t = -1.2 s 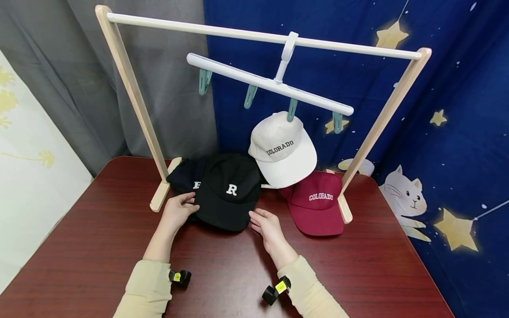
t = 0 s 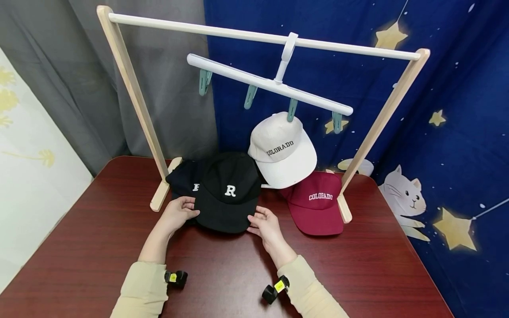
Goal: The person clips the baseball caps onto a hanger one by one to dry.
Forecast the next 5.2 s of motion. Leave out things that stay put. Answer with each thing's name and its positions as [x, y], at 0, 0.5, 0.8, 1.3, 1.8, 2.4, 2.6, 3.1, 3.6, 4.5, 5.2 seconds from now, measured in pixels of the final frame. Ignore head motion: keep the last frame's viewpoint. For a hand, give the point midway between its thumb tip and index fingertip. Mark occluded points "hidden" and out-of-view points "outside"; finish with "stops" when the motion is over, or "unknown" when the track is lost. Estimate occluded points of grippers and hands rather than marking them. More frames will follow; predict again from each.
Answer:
black baseball cap with white R: [227, 192] [228, 190] [229, 190] [229, 190] [227, 190] [227, 189] [227, 187] [227, 183] [228, 176] [230, 166] [230, 162]
left hand: [193, 207] [194, 209] [194, 210] [194, 204] [192, 206] [192, 203] [192, 204] [194, 201] [195, 195] [199, 186] [200, 184]
right hand: [247, 213] [248, 210] [248, 210] [248, 211] [245, 213] [245, 211] [246, 209] [247, 205] [248, 199] [253, 188] [254, 182]

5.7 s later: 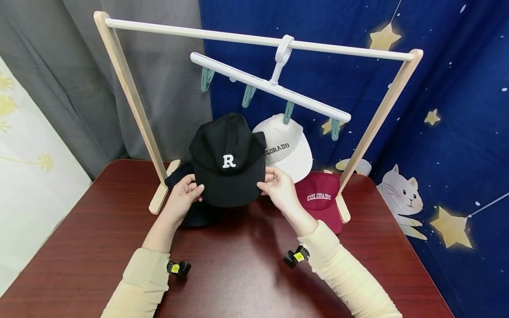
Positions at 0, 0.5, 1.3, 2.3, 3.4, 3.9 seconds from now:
right hand: [254, 177] [257, 166] [259, 133] [256, 109] [250, 94] [250, 94]

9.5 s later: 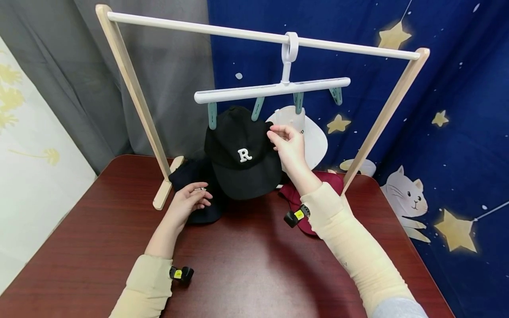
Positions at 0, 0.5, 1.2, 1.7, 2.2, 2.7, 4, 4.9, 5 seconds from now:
left hand: [201, 188] [196, 187] [188, 188] [179, 188] [174, 191] [165, 190] [164, 195] stops
right hand: [265, 129] [266, 139] [266, 156] [253, 174] [234, 196] [217, 214] [208, 221] [211, 217] [211, 216]

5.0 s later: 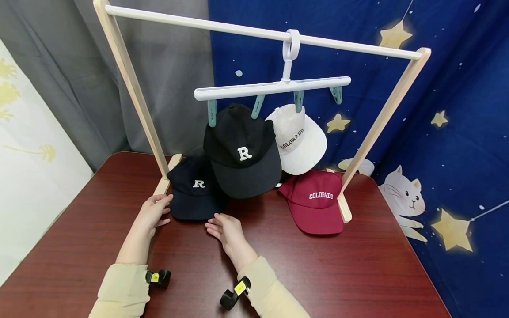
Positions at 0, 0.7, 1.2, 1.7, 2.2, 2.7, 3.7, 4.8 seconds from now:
navy baseball cap with white R: [196, 187] [195, 186] [196, 186] [194, 187] [192, 188] [188, 189] [184, 192] [179, 196]
left hand: [163, 196] [164, 196] [163, 196] [161, 198] [160, 200] [158, 202] [157, 208] [150, 214]

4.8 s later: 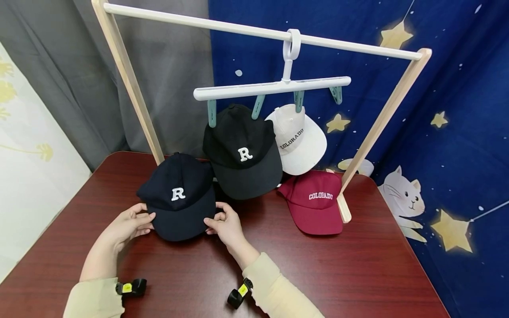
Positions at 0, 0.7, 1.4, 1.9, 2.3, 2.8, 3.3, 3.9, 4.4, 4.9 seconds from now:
navy baseball cap with white R: [178, 196] [175, 195] [169, 193] [167, 190] [169, 187] [175, 183] [182, 181] [191, 177] [196, 175] [202, 175]
left hand: [149, 214] [144, 213] [136, 212] [134, 210] [138, 207] [147, 203] [153, 200] [162, 196] [169, 193] [175, 194]
right hand: [203, 212] [201, 214] [196, 211] [194, 208] [199, 204] [206, 200] [213, 198] [221, 195] [227, 192] [231, 191]

